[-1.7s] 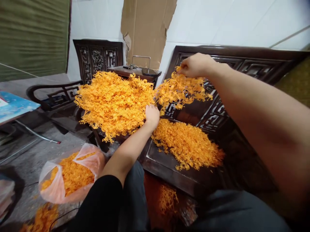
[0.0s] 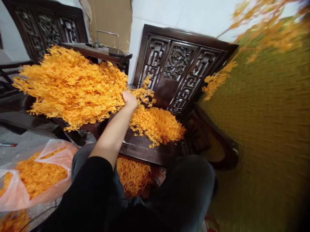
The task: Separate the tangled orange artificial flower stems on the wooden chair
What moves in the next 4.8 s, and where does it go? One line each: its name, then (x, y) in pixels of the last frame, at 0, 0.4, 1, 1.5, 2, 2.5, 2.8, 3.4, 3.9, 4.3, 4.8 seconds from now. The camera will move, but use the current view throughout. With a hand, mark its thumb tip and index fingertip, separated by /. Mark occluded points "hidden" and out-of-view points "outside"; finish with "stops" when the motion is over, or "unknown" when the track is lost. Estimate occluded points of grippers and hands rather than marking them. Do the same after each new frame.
orange artificial flower stem: hidden (212, 81) (192, 127) (196, 120) (172, 125) (171, 130) (170, 132) (172, 137) (169, 139) (164, 143) (162, 138)
orange artificial flower stem: hidden hidden (148, 134) (134, 128) (136, 128) (139, 128) stops
left hand: (133, 97)/(131, 93) (170, 91)/(163, 92) (157, 119)/(151, 123) (134, 120)/(133, 119) (151, 125)/(151, 125) (175, 136)/(174, 118) (170, 133)/(169, 131) (171, 134)/(171, 129) unknown

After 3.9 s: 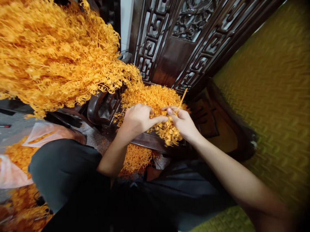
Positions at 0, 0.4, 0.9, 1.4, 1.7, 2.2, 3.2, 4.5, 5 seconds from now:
orange artificial flower stem: (169, 128) (161, 134) (159, 127) (177, 125) (181, 126) (180, 124) (169, 112) (165, 108) (156, 110)
right hand: (164, 112)/(163, 114) (150, 130)/(156, 133) (154, 136)/(157, 132) (165, 121)/(173, 123) (174, 127)/(177, 125) (173, 117)/(177, 113) (170, 94)/(174, 98) (167, 85)/(165, 94) (172, 89)/(165, 92)

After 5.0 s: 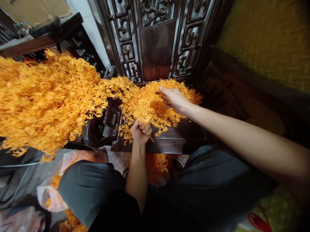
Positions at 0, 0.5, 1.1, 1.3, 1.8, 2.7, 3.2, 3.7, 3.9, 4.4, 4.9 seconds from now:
orange artificial flower stem: (151, 115) (154, 121) (157, 122) (157, 122) (148, 123) (157, 119) (159, 118) (163, 121) (163, 129) (173, 131) (167, 128)
left hand: (138, 115)/(138, 127) (150, 123)/(145, 133) (149, 125)/(148, 135) (151, 125)/(150, 135) (139, 126)/(139, 135) (153, 125)/(153, 135) (154, 126)/(155, 134) (159, 128)/(160, 134) (162, 132)/(164, 136) (172, 139)/(174, 141) (165, 135)/(166, 138)

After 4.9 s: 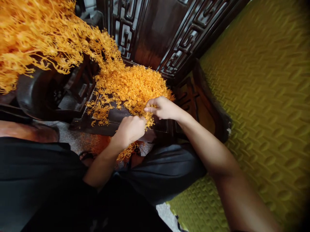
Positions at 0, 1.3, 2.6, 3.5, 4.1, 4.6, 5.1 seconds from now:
orange artificial flower stem: (145, 116) (133, 100) (132, 99) (138, 95) (141, 98) (142, 96) (133, 99)
left hand: (142, 122)/(140, 125) (125, 96)/(124, 106) (119, 99)/(114, 106) (130, 101)/(125, 108) (133, 100)/(132, 110) (133, 98)/(130, 112) (126, 97)/(123, 109)
right hand: (142, 110)/(147, 112) (167, 70)/(161, 67) (166, 79)/(168, 79) (158, 85)/(155, 78) (138, 94)/(141, 74) (151, 83)/(154, 79) (172, 84)/(175, 84)

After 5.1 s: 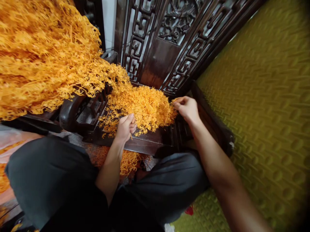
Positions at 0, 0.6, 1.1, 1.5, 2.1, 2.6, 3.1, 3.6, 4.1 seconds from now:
orange artificial flower stem: (141, 115) (142, 117) (133, 114) (142, 117) (146, 116) (145, 110) (130, 112) (147, 116) (151, 119)
left hand: (135, 113)/(132, 123) (134, 113)/(133, 124) (127, 111)/(125, 125) (134, 113)/(136, 124) (137, 115)/(135, 131) (134, 113)/(136, 123) (124, 110)/(124, 125) (144, 118)/(143, 127) (151, 128)/(147, 134)
right hand: (173, 102)/(176, 102) (149, 115)/(156, 121) unknown

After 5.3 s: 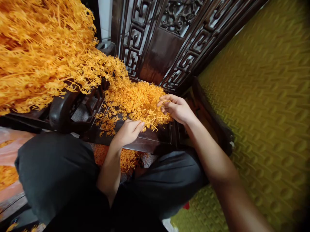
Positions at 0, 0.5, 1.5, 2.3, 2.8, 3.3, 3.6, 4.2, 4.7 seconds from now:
orange artificial flower stem: (150, 118) (152, 121) (148, 118) (141, 152) (140, 149) hidden hidden hidden hidden
orange artificial flower stem: (107, 120) (107, 120) (107, 120) (107, 120) (107, 120) (107, 120) (114, 115) (122, 113) (151, 112)
left hand: (144, 123)/(141, 133) (146, 125)/(141, 135) (135, 118)/(131, 130) (143, 133)/(141, 143) (137, 148)/(128, 155) (116, 163)/(118, 161) (122, 116)/(115, 110) (120, 94)/(130, 93) (143, 101)/(145, 96)
right hand: (164, 101)/(163, 101) (180, 85)/(179, 94) (161, 101)/(166, 107) (164, 96)/(168, 96) (172, 90)/(173, 87) (170, 97)/(169, 94) (163, 98)/(162, 95) (151, 103)/(148, 90) (176, 94)/(173, 88)

